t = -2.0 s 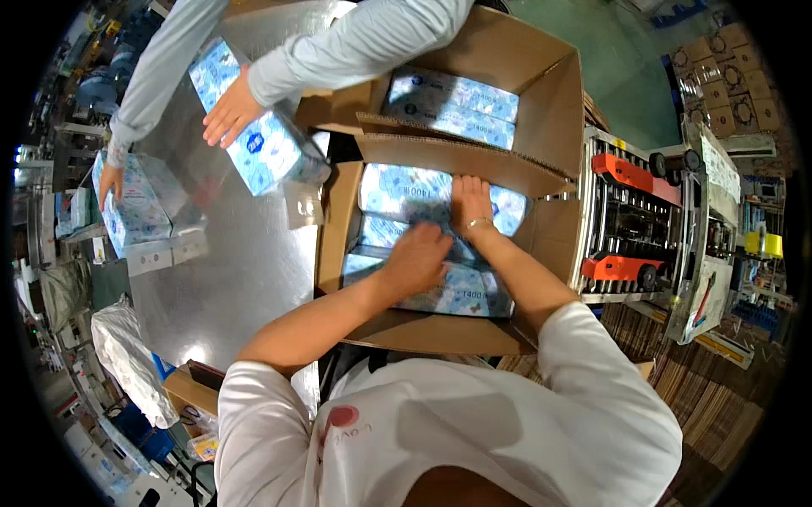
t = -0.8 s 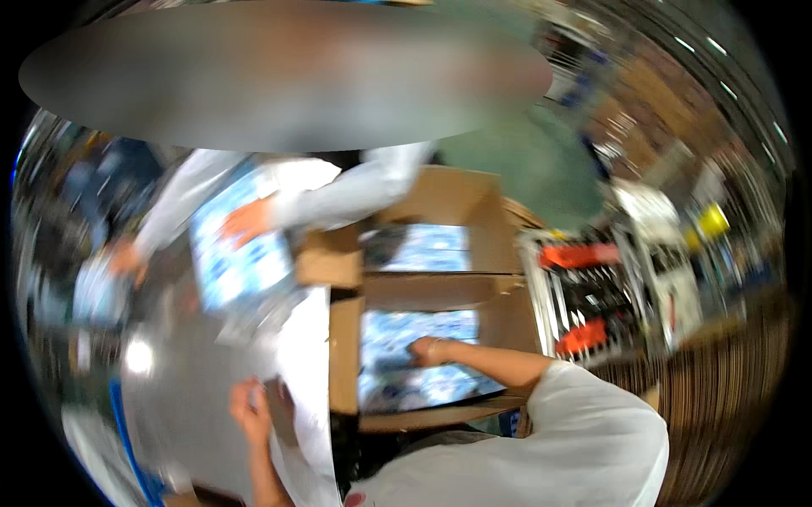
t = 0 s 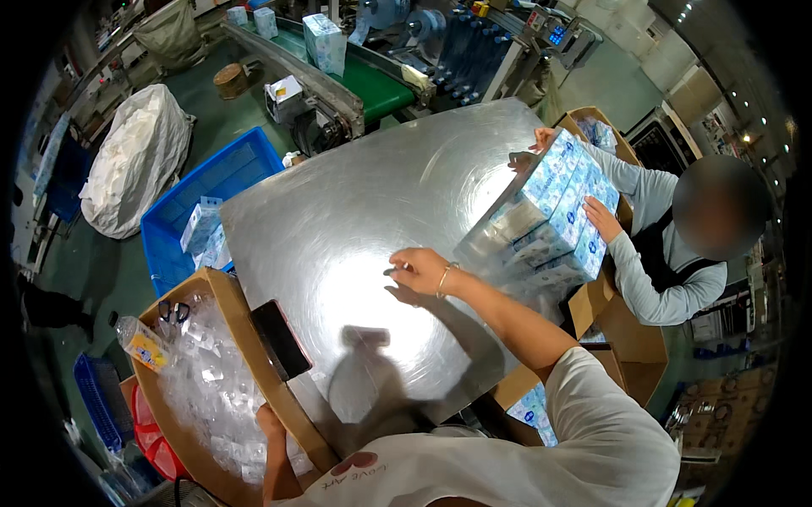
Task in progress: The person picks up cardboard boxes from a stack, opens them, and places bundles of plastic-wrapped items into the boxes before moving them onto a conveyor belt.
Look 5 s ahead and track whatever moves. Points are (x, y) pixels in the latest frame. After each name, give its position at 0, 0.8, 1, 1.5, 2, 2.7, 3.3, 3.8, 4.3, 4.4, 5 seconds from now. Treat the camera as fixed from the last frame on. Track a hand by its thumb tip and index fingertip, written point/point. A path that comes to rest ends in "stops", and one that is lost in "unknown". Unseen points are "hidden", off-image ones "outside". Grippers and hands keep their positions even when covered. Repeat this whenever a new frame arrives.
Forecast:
clear plastic adhesive hooks: hidden (298, 311) (554, 359) (590, 418) (575, 393) hidden hidden hidden hidden hidden hidden
blue floral tissue pack: (325, 44) (325, 44) (325, 44) (325, 44) (325, 44) (325, 44) (469, 144) (547, 290) (557, 329) (550, 326) (489, 290)
blue floral tissue pack: (265, 23) (265, 23) (265, 23) (265, 23) (265, 23) (265, 23) (265, 23) (265, 23) (448, 208) (475, 264) (388, 327)
left hand: (279, 399)/(278, 407) (288, 325)/(295, 321) (555, 338)/(552, 344) (600, 398)/(597, 401) (570, 379)/(570, 378) (222, 358)/(239, 352) (485, 175)/(459, 144) (500, 264)/(485, 214) (423, 263)/(399, 211) (450, 332)/(423, 287) (332, 347)/(315, 344)
right hand: (394, 274)/(392, 263) (541, 388)/(538, 377) (586, 409)/(583, 393) (599, 421)/(592, 420) (585, 408)/(581, 406) (545, 424)/(560, 401) (528, 406)/(537, 385) (531, 356)/(555, 328) (520, 322)/(559, 290) (521, 309)/(558, 275) (483, 275)/(484, 262)

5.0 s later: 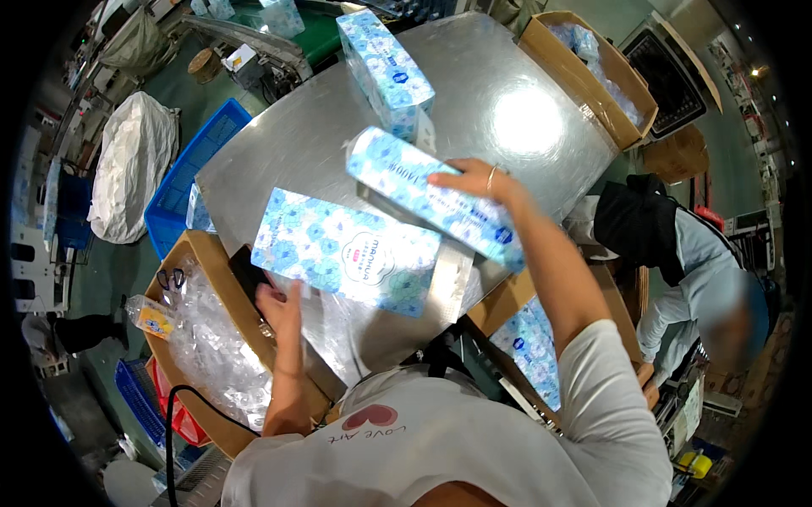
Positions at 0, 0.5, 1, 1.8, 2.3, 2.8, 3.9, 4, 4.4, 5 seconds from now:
brown cardboard box: (546, 342) (546, 342) (546, 342) (546, 342) (547, 347) (577, 352) (624, 398) (625, 406) (620, 407) (628, 419)
blue floral tissue pack: (434, 196) (431, 218) (428, 221) (601, 331) (584, 335) (601, 344) hidden hidden hidden hidden
blue floral tissue pack: (349, 251) (373, 227) (374, 249) (563, 366) (553, 345) (569, 356) hidden hidden hidden hidden
left hand: (299, 278)/(286, 278) (379, 269)/(366, 277) (309, 122)/(322, 134) (564, 312)/(580, 283) (541, 272)/(524, 253) (536, 372)/(556, 353) (614, 360)/(616, 337) (621, 365)/(624, 343) (635, 375)/(636, 356) (553, 437)/(552, 432)
right hand: (430, 183)/(444, 172) (426, 194)/(437, 204) (500, 293)/(518, 281) (608, 377)/(613, 369) (575, 367)/(588, 356) (582, 356)/(591, 358) (627, 391)/(634, 395) (630, 400)/(636, 404) (531, 478)/(541, 481) (493, 500)/(505, 499)

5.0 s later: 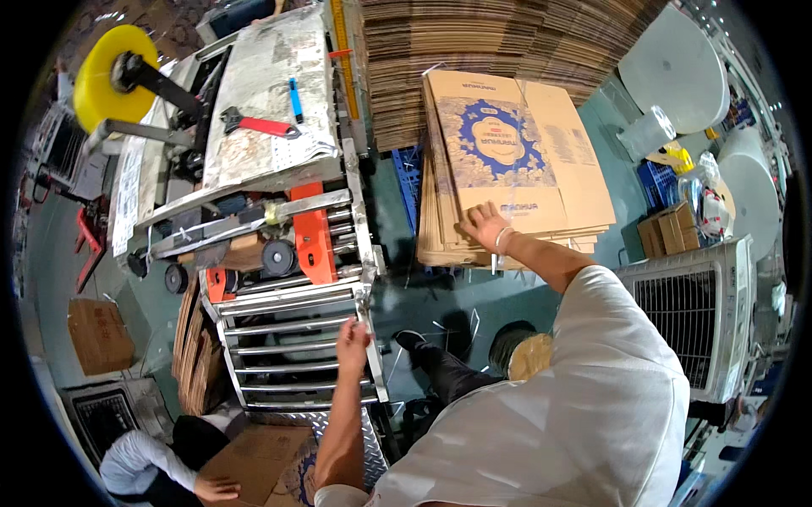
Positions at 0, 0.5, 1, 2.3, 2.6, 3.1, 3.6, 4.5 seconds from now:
brown cardboard box: (514, 152) (548, 352) outside (352, 492) outside (330, 489) (327, 447) (344, 489)
left hand: (355, 322)/(353, 318) (407, 412)/(388, 399) outside outside/(421, 485) (367, 498)/(318, 502) outside outside/(345, 502) outside
right hand: (480, 236)/(464, 222) (474, 492)/(439, 496) (450, 479)/(444, 467) (366, 457)/(326, 447) outside (253, 423)/(247, 415) (326, 333)/(336, 330) (313, 432)/(292, 429)

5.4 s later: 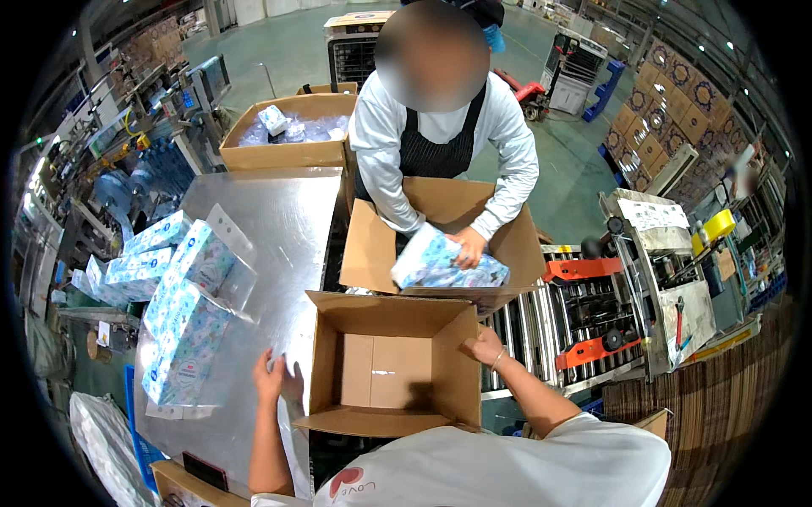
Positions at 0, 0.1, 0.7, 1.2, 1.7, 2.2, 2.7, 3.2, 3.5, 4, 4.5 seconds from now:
brown cardboard box: (393, 361) (396, 358) (399, 364) (399, 364) (399, 364) (410, 358) (407, 353) (407, 352) (407, 349) (406, 353) (404, 358)
left hand: (282, 360)/(270, 351) (283, 377)/(264, 366) (285, 381)/(267, 371) (283, 380)/(265, 370) (285, 381)/(267, 371) (284, 381)/(267, 371) (285, 382)/(268, 372) (286, 381)/(268, 371) (285, 380)/(267, 369) (286, 380)/(267, 369) (287, 392)/(282, 387)
right hand: (464, 344)/(463, 334) (461, 327)/(469, 304) (373, 370)/(374, 368) (434, 253)/(424, 245) (377, 459)/(377, 460) (501, 322)/(525, 309) (483, 329)/(484, 326) (484, 329)/(488, 325) (484, 328)/(487, 323) (482, 329)/(488, 329) (473, 330)/(485, 300)

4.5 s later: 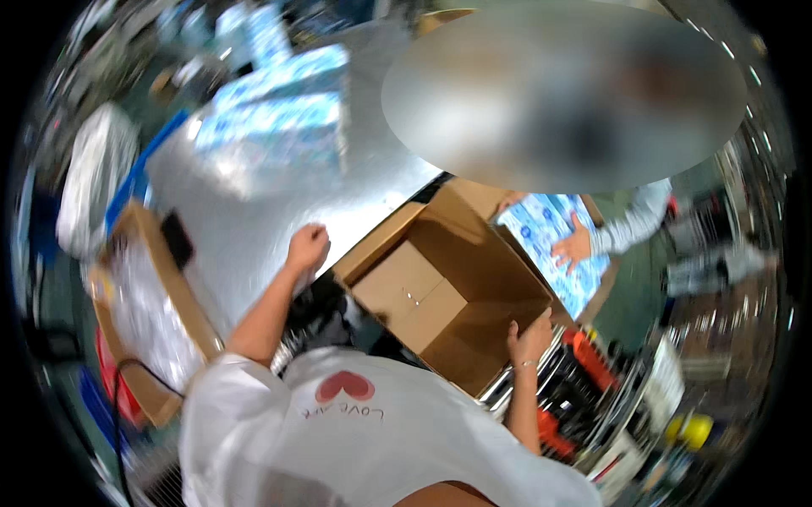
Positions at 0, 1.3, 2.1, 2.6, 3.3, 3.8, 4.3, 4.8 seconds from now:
brown cardboard box: (441, 292) (390, 245) stops
blue floral tissue pack: (273, 137) (319, 158) (317, 133) (395, 92) (448, 273) (449, 297) (436, 276) (436, 276)
blue floral tissue pack: (279, 82) (279, 82) (274, 151) (296, 76) (428, 307) (423, 307) (406, 280) (406, 280)
blue floral tissue pack: (269, 35) (241, 68) (231, 168) (210, 76) (413, 324) (397, 323) (372, 285) (372, 285)
left hand: (321, 236)/(318, 228) (261, 93)/(240, 70) (223, 167)/(244, 181) (214, 171)/(234, 151) (421, 299)/(425, 243) (422, 260)/(412, 251) (366, 215)/(371, 217) (208, 320)/(199, 321)
right hand: (515, 318)/(542, 305) (339, 111)/(351, 110) (310, 111)/(309, 130) (375, 104)/(375, 88) (465, 311)/(471, 295) (416, 335)/(452, 318) (376, 201)/(380, 195) (276, 135)/(278, 130)

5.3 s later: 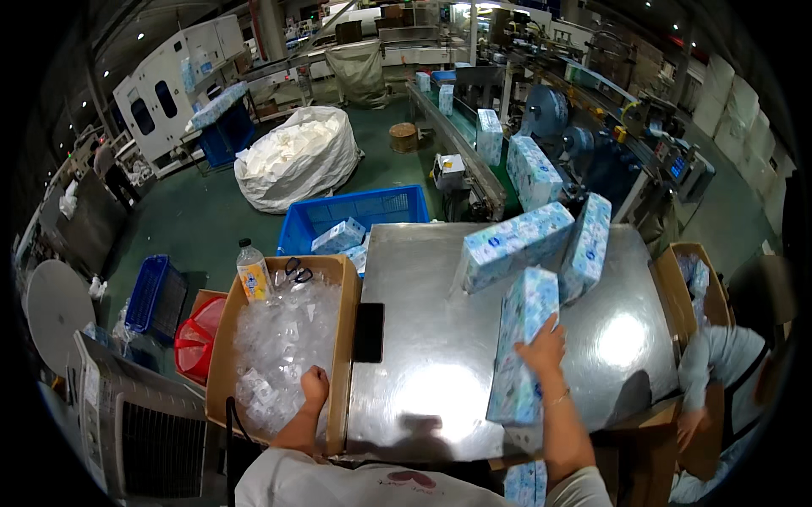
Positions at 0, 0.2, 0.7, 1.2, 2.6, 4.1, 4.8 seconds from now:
blue floral tissue pack: (524, 345) (555, 383) outside outside outside stops
clear plastic adhesive hooks: hidden (284, 369) (492, 373) outside hidden hidden hidden
blue floral tissue pack: (514, 247) (514, 247) (514, 247) (514, 247) (538, 384) (472, 400) (453, 410)
blue floral tissue pack: hidden hidden hidden (577, 238) (541, 308) (558, 396) (594, 435)
left hand: (323, 370)/(323, 373) (293, 367)/(294, 370) (452, 371)/(457, 370) (541, 506)/(551, 496) (493, 375)/(492, 320) (466, 317)/(468, 316) (499, 321)/(499, 314)
right hand: (523, 348)/(558, 318) (584, 385)/(596, 354) outside/(516, 490) outside/(504, 501) (544, 398)/(544, 409) (560, 441)/(567, 433) (571, 476)/(574, 461)

